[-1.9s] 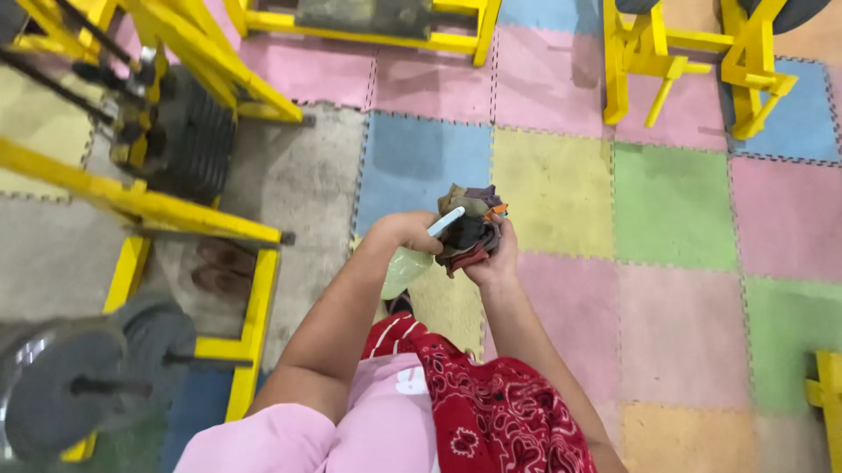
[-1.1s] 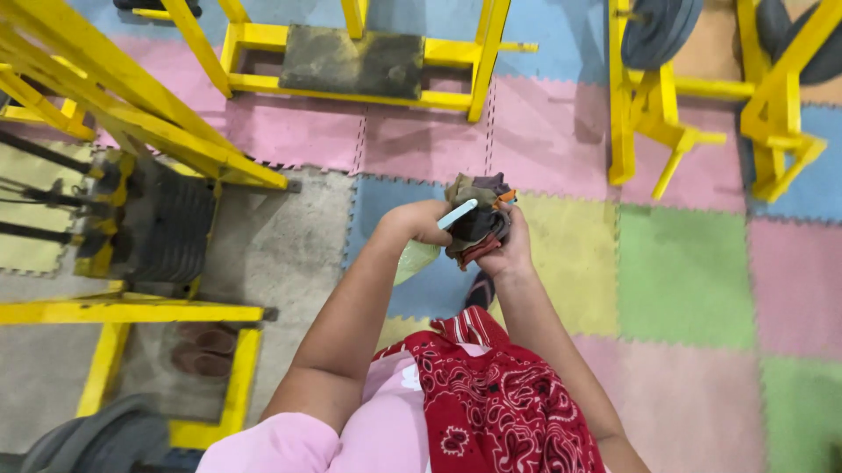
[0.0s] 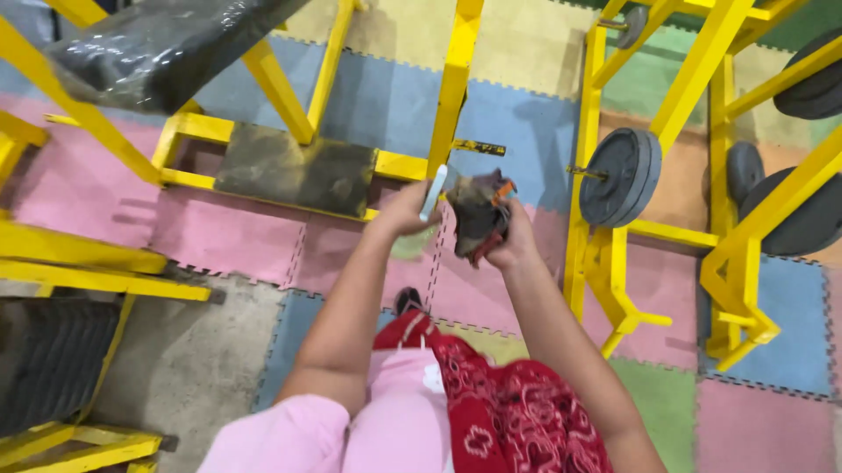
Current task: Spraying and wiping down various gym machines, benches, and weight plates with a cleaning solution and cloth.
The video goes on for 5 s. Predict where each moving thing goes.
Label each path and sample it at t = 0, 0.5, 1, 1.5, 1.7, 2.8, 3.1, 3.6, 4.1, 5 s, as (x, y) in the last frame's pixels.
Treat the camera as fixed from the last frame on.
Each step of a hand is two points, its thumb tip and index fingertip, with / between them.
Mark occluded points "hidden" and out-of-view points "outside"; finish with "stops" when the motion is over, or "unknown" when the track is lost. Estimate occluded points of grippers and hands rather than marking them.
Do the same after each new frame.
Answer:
pale green spray bottle with light blue trigger: (422, 219) (437, 95) (478, 74) (479, 77) (489, 82) (452, 65) (465, 31) (463, 34) (465, 57) outside
multicolored cleaning rag: (479, 213) (496, 21) (483, 9) (455, 13) (463, 34) outside outside outside outside outside
left hand: (439, 215)/(435, 189) (447, 109)/(441, 76) (489, 75)/(472, 41) (492, 72)/(467, 47) (502, 74)/(480, 38) (458, 50)/(436, 40) (468, 17)/(442, 10) (466, 22)/(436, 13) (464, 35)/(435, 25) outside
right hand: (502, 197)/(478, 197) (463, 40)/(472, 10) (462, 39)/(448, 23) (460, 31)/(449, 21) (475, 33)/(466, 35) outside outside outside outside outside

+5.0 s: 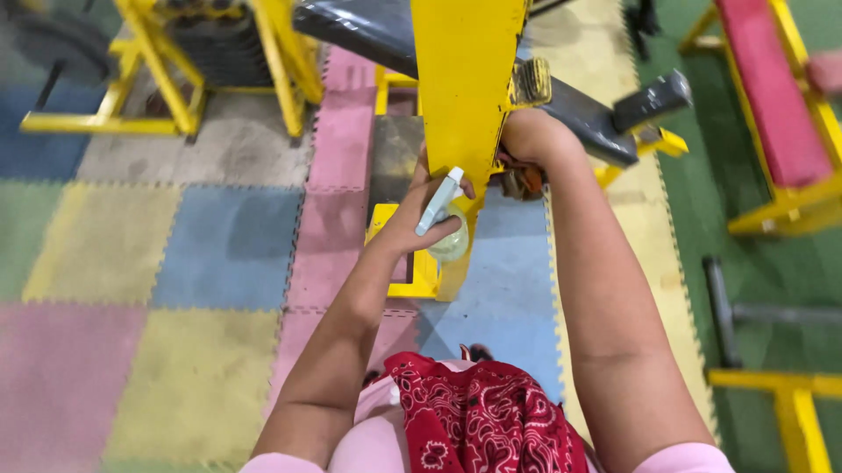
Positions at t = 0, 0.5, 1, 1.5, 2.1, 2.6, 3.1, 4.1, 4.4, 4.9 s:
pale green spray bottle with light blue trigger: (443, 223) (471, 218) (478, 225) (465, 222) (446, 215) (449, 216) (439, 241) (552, 191) (539, 180) (543, 169)
multicolored cleaning rag: (522, 177) (523, 141) (516, 90) (541, 95) (528, 8) (547, 4) (496, 155) (519, 142) (469, 118) (458, 188)
left hand: (456, 223)/(466, 194) (477, 211)/(467, 142) (487, 218)/(480, 149) (469, 211)/(481, 179) (463, 217)/(471, 188) (468, 218)/(475, 189) (458, 234)/(457, 200) (554, 184)/(558, 156) (541, 175)/(540, 153) (550, 164)/(542, 135)
right hand: (508, 141)/(509, 138) (530, 122)/(522, 120) (540, 60)/(540, 55) (536, 37)/(530, 53) outside outside (474, 193)/(473, 172) (525, 113)/(497, 119) (460, 84)/(443, 99) (446, 168)/(429, 183)

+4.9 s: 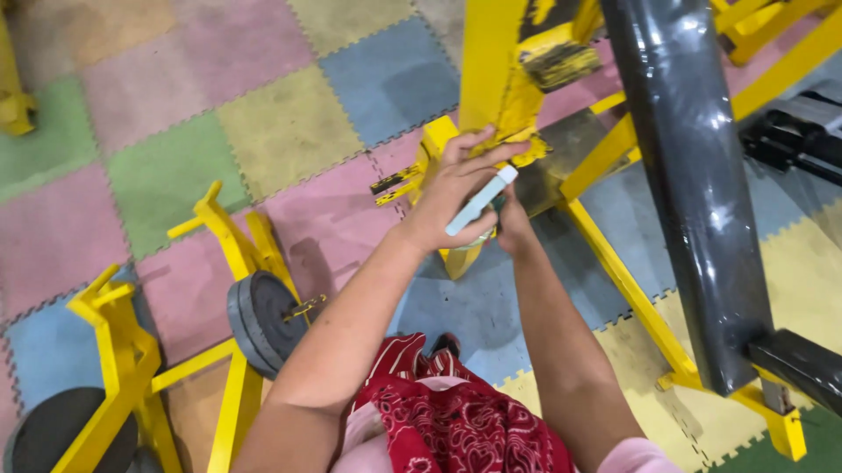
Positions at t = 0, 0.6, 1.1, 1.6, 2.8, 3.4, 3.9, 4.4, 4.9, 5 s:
pale green spray bottle with light blue trigger: (478, 210) (503, 206) (464, 246) (440, 277) (437, 274) (425, 268) (427, 276) (428, 263) (445, 268) (448, 264)
multicolored cleaning rag: (497, 204) (506, 195) (512, 188) (477, 231) (451, 159) (452, 217) (451, 218) (460, 169) (439, 190) (437, 206)
left hand: (489, 215)/(507, 186) (512, 215)/(532, 179) (470, 257)/(470, 231) (453, 275)/(440, 251) (448, 274)/(431, 261) (433, 269)/(415, 255) (433, 283)/(420, 261) (440, 271)/(429, 247) (455, 269)/(443, 241) (457, 266)/(449, 241)
right hand: (507, 180)/(485, 176) (520, 164)/(498, 154) (523, 161)/(496, 151) (481, 218)/(479, 203) (448, 183)/(436, 154) (454, 245)/(440, 231) (448, 244)/(439, 232) (464, 195)/(442, 190) (454, 175)/(435, 183) (450, 199)/(436, 201)

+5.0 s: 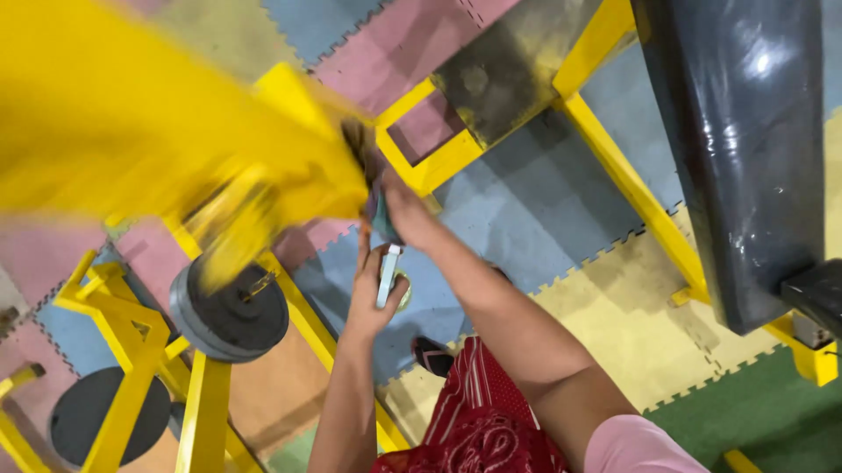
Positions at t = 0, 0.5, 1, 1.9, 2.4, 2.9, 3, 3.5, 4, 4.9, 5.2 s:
pale green spray bottle with light blue trigger: (392, 281) (391, 248) (389, 254) (394, 321) (414, 327) (431, 375) (438, 409) outside outside outside outside
multicolored cleaning rag: (375, 188) (401, 200) (400, 227) (407, 286) (397, 288) (411, 316) (415, 338) outside outside outside (296, 428)
left hand: (405, 280)/(391, 248) (397, 244)/(388, 223) (400, 252)/(384, 228) (408, 322)/(393, 302) (425, 335)/(414, 315) (445, 361)/(414, 359) (442, 393)/(407, 403) outside outside outside outside
right hand: (390, 178)/(374, 177) (403, 188)/(392, 192) (392, 213)/(385, 216) (416, 256)/(384, 263) (389, 262)/(373, 280) (379, 292)/(378, 324) (384, 325)/(377, 346) outside outside outside (263, 451)/(265, 430)

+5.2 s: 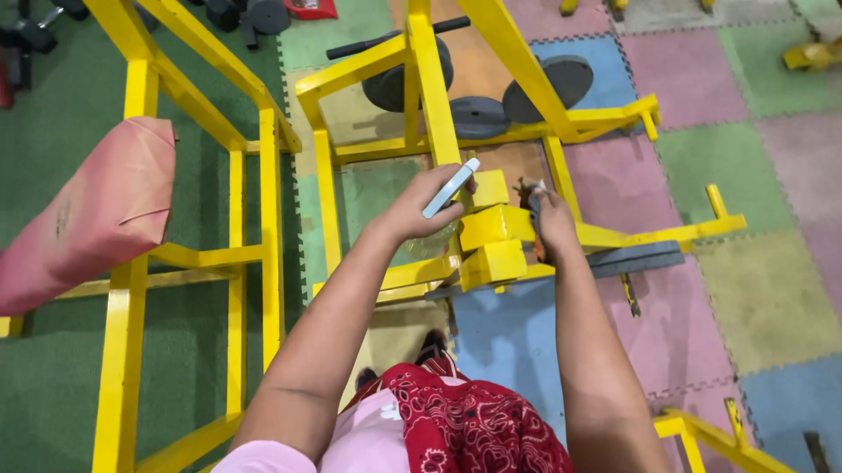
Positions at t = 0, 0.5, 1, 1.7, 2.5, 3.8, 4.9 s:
pale green spray bottle with light blue trigger: (449, 192) (429, 180) (413, 169) (380, 194) (347, 233) (292, 278) (334, 247)
multicolored cleaning rag: (531, 210) (466, 206) (503, 176) (474, 234) (453, 194) (386, 264) (405, 186)
left hand: (458, 206)/(471, 180) (446, 195)/(452, 173) (414, 187)/(444, 146) (387, 208)/(421, 166) (352, 242)/(374, 222) (298, 282)/(302, 255) (342, 256)/(339, 237)
right hand: (539, 190)/(537, 192) (463, 168)/(467, 149) (495, 161)/(493, 147) (444, 227)/(454, 196) (439, 216)/(441, 182) (370, 278)/(370, 255) (398, 195)/(416, 183)

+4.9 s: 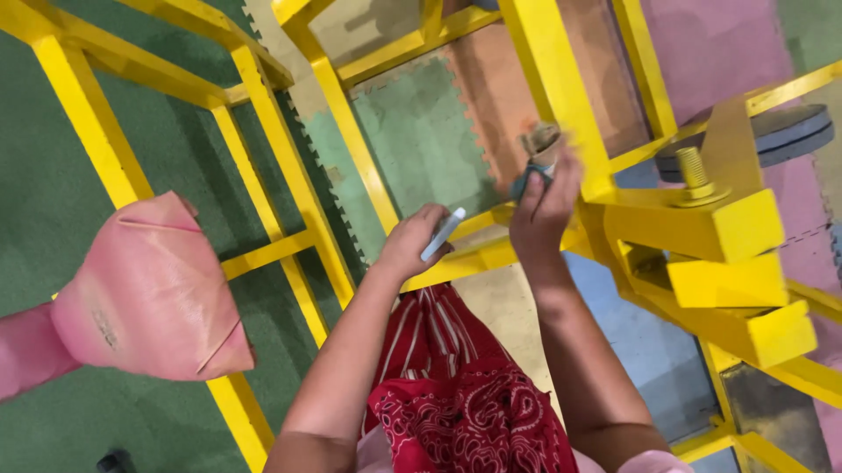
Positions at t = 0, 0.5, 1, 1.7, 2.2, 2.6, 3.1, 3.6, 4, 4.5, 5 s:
pale green spray bottle with light blue trigger: (442, 235) (448, 217) (448, 203) (444, 221) (444, 249) (431, 256) (402, 255) (400, 268) (414, 256) (463, 258) (499, 232)
multicolored cleaning rag: (539, 158) (553, 111) (530, 50) (496, 186) (476, 242) (517, 182) (531, 107) (390, 230) (446, 238) (514, 218) (581, 129)
left hand: (453, 246)/(446, 222) (455, 229)/(458, 196) (453, 212)/(454, 180) (445, 232)/(449, 206) (451, 259)/(449, 241) (437, 265)/(440, 231) (406, 265)/(407, 231) (402, 281)/(402, 245) (405, 277)/(419, 241) (461, 279)/(465, 251) (502, 251)/(511, 217)
right hand: (534, 175)/(552, 150) (521, 130)/(557, 84) (519, 67)/(521, 21) (500, 191)/(505, 181) (479, 237)/(470, 234) (521, 179)/(515, 166) (509, 130)/(540, 83) (387, 222)/(387, 233) (464, 235)/(449, 231) (517, 233)/(512, 224) (539, 153)/(578, 110)

